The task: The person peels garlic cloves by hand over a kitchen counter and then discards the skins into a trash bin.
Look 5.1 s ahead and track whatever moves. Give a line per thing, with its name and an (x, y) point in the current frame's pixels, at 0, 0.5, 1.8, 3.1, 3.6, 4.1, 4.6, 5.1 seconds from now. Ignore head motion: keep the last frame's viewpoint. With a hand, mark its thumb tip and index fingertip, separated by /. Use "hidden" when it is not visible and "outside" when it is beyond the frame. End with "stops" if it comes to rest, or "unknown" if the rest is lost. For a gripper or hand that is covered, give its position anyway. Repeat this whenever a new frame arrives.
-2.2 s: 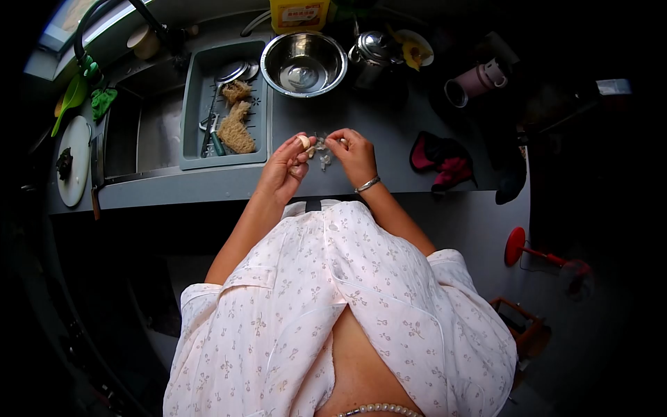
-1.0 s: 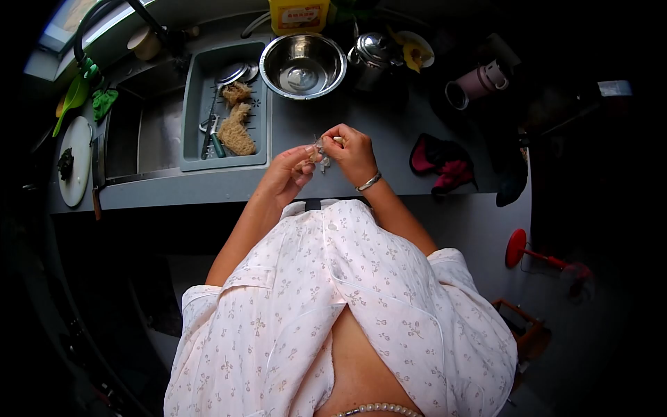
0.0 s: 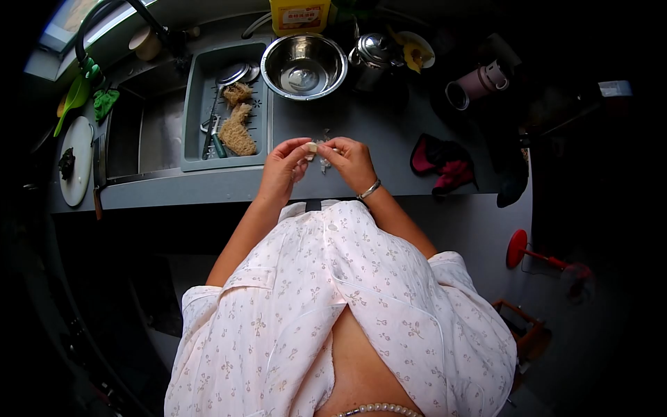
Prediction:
garlic cloves: (312, 150) (317, 151) (311, 154) (312, 148) (301, 156) (315, 140) (313, 142) (335, 152)
left hand: (308, 146)/(309, 143) (312, 150)/(317, 146) (308, 156)/(311, 143) (309, 145)/(311, 137) (292, 134)/(307, 127) (301, 141)/(306, 132) (311, 147)/(311, 140) (314, 155)/(315, 148)
right hand: (322, 149)/(322, 149) (327, 143)/(329, 145) (323, 149)/(318, 152) (319, 137)/(316, 136) (331, 136)/(331, 145) (323, 143)/(321, 143) (322, 145)/(322, 142) (321, 151)/(326, 149)

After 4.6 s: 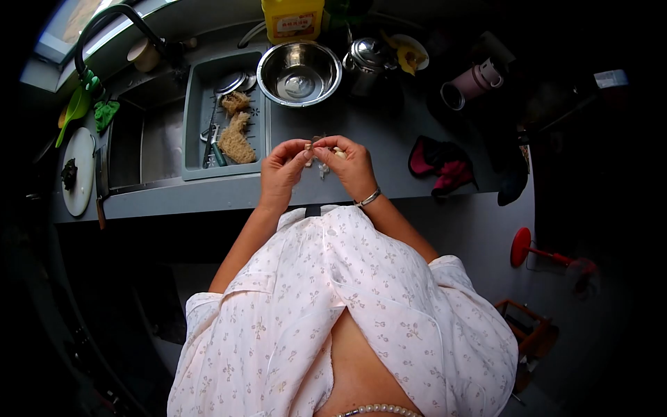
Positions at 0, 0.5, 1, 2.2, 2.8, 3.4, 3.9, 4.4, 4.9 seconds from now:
garlic cloves: (310, 148) (332, 157) (332, 155) (305, 145) (309, 142) (300, 147) (311, 147) (305, 159) (311, 143)
left hand: (308, 153)/(308, 146) (311, 161)/(312, 154) (316, 161)/(314, 155) (297, 144)/(297, 139) (308, 149)/(311, 141) (291, 144)/(299, 143) (296, 144)/(312, 150) (287, 145)/(307, 135) (301, 153)/(304, 134)
right hand: (318, 150)/(318, 148) (318, 156)/(323, 154) (319, 158)/(323, 157) (316, 148)/(315, 148) (320, 144)/(317, 146) (328, 144)/(333, 147) (317, 140)/(314, 138) (314, 152)/(311, 153) (321, 143)/(318, 145)

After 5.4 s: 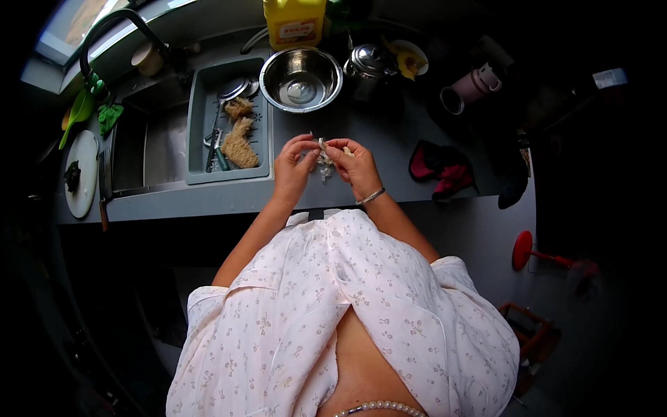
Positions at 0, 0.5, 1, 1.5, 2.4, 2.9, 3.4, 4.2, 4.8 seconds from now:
garlic cloves: (321, 145) (315, 152) (339, 151) (319, 146) (330, 144) (334, 145) (323, 148) (346, 154) (340, 154)
left hand: (315, 154)/(311, 139) (313, 153)/(317, 145) (318, 159)/(322, 151) (314, 146)/(320, 140) (319, 152)/(318, 134) (316, 152)/(320, 151) stops
right hand: (330, 149)/(328, 147) (323, 151)/(322, 152) (323, 153)/(325, 155) (325, 142)/(322, 148) (320, 145)/(319, 142) (317, 142)/(325, 141) (327, 135)/(322, 139) (343, 138)/(334, 138) (331, 146)/(326, 141)

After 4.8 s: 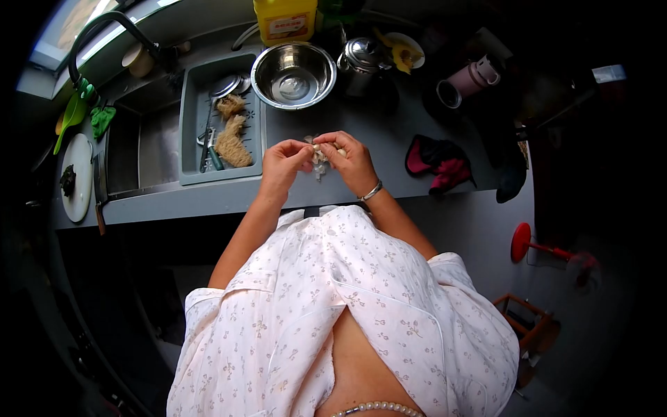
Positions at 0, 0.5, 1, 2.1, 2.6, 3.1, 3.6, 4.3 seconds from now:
garlic cloves: (333, 152) (336, 156) (359, 148) (232, 169) (213, 196) (217, 209) (243, 204) hidden
pile of garlic skins: (319, 163) (319, 163) (319, 163) (319, 163) (319, 163) (299, 167) hidden hidden
left hand: (310, 147)/(312, 149) (313, 146)/(315, 148) (318, 150)/(320, 143) (230, 147)/(244, 139) (204, 176)/(209, 178) (211, 188)/(217, 192) (238, 179)/(244, 188) (319, 155)/(325, 164)
right hand: (324, 144)/(319, 140) (333, 135)/(319, 143) (361, 129)/(345, 130) (223, 169)/(218, 161) (293, 165)/(304, 146) (282, 167)/(295, 143) (295, 143)/(309, 146) (416, 157)/(411, 177)

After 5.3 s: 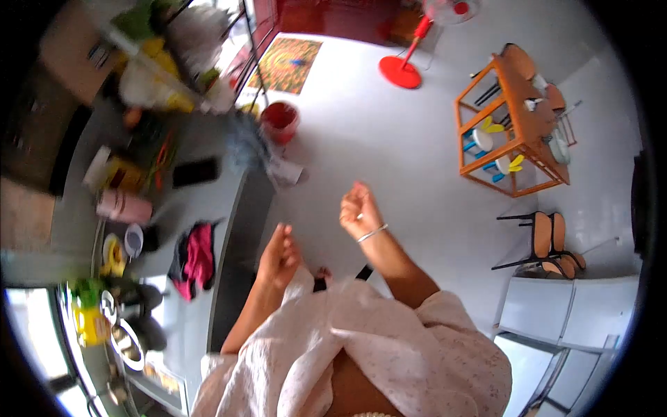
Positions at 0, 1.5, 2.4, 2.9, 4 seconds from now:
garlic cloves: hidden (310, 142) (313, 148) (315, 134) (315, 120)
pile of garlic skins: (360, 216) (280, 109) (278, 120) stops
left hand: (279, 227)/(289, 233) (305, 141)/(311, 139) (307, 148)/(312, 147) (311, 132)/(315, 131) (307, 118)/(313, 117)
right hand: (355, 181)/(364, 202) (283, 99)/(278, 104) (273, 114)/(273, 109) (279, 100)/(279, 95) (273, 87)/(269, 81)

